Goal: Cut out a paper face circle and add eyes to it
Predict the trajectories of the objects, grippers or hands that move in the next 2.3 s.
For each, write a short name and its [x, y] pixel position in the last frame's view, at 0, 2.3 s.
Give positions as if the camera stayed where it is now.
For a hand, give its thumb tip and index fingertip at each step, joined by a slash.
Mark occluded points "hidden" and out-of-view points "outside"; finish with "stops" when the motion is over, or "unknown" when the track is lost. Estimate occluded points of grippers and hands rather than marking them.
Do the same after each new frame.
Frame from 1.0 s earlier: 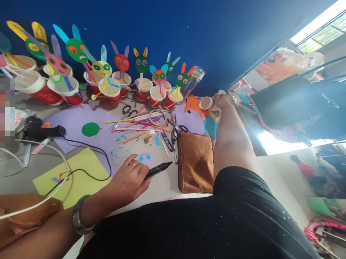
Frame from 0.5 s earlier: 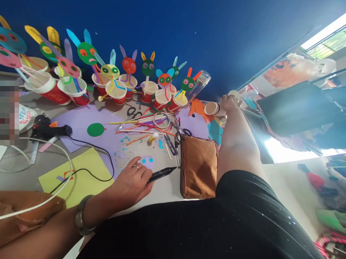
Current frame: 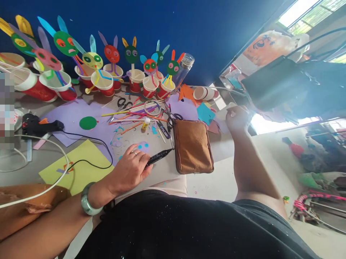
black marker pen: [158, 156] [147, 145]
clear bottle with lid: [183, 70] [225, 128]
left hand: [150, 162]/[148, 163] [144, 153]/[141, 154]
right hand: [230, 112]/[225, 110] [205, 139]/[214, 126]

